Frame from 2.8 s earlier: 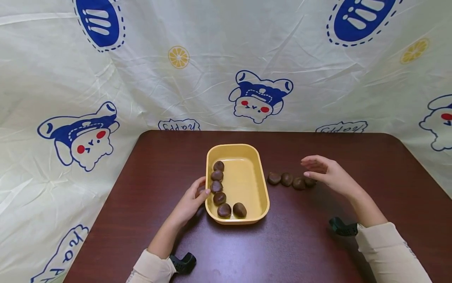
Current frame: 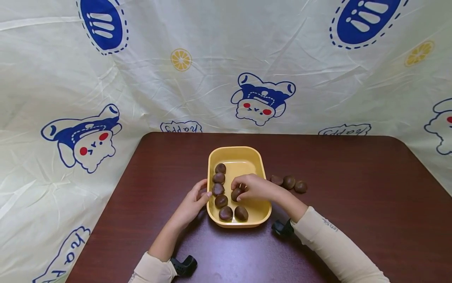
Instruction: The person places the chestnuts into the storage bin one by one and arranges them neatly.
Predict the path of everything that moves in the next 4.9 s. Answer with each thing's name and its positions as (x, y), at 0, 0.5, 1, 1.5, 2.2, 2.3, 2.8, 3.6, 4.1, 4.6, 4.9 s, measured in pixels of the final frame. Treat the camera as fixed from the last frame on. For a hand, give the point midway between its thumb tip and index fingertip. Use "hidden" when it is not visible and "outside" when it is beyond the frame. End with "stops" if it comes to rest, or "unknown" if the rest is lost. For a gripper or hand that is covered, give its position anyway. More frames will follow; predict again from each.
brown chestnut: (301, 187) (301, 187) (301, 187) (301, 187) (300, 186) (300, 186) (300, 186) (297, 179) (279, 171) (250, 172) (238, 176)
right hand: (243, 195) (241, 198) (241, 190) (267, 176) (303, 179) (303, 181) (304, 185) (302, 177) (282, 170) (255, 172) (243, 176)

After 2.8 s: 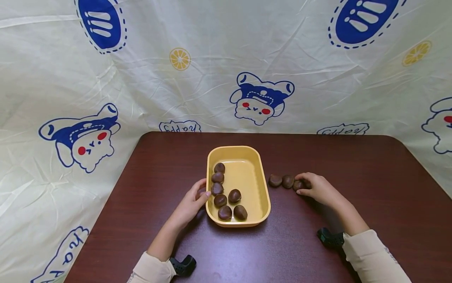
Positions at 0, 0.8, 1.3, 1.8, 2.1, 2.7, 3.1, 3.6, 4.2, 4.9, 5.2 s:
brown chestnut: (299, 186) (296, 178) (278, 171) (249, 171) (237, 175) (232, 185) (231, 189) stops
right hand: (303, 185) (301, 176) (281, 170) (254, 172) (242, 175) (237, 184) (237, 187) (236, 179) (259, 167) (290, 177) (290, 180)

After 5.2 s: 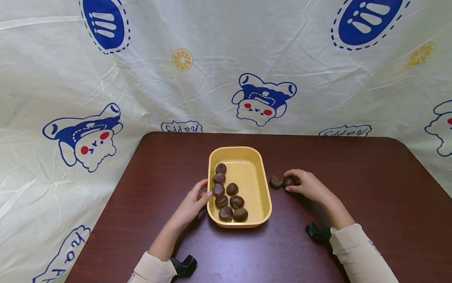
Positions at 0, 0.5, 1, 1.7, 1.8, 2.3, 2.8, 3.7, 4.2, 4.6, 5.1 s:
brown chestnut: (290, 182) (291, 179) (284, 170) (250, 164) (246, 166) (235, 173) (232, 178) stops
right hand: (291, 181) (294, 178) (287, 169) (254, 165) (250, 167) (240, 173) (236, 177) (239, 169) (263, 161) (280, 170) (281, 179)

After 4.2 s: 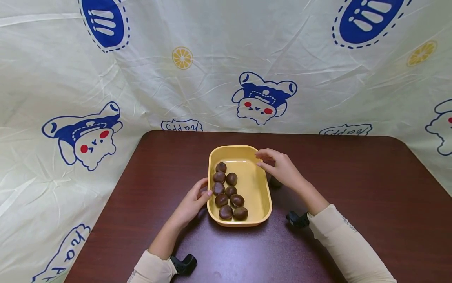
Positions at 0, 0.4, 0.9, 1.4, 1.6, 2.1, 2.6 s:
brown chestnut: (275, 182) (275, 182) (276, 181) (274, 178) (274, 168) (250, 162) (236, 165)
right hand: (263, 160) (280, 169) (281, 178) (281, 174) (280, 167) (256, 160) (243, 163)

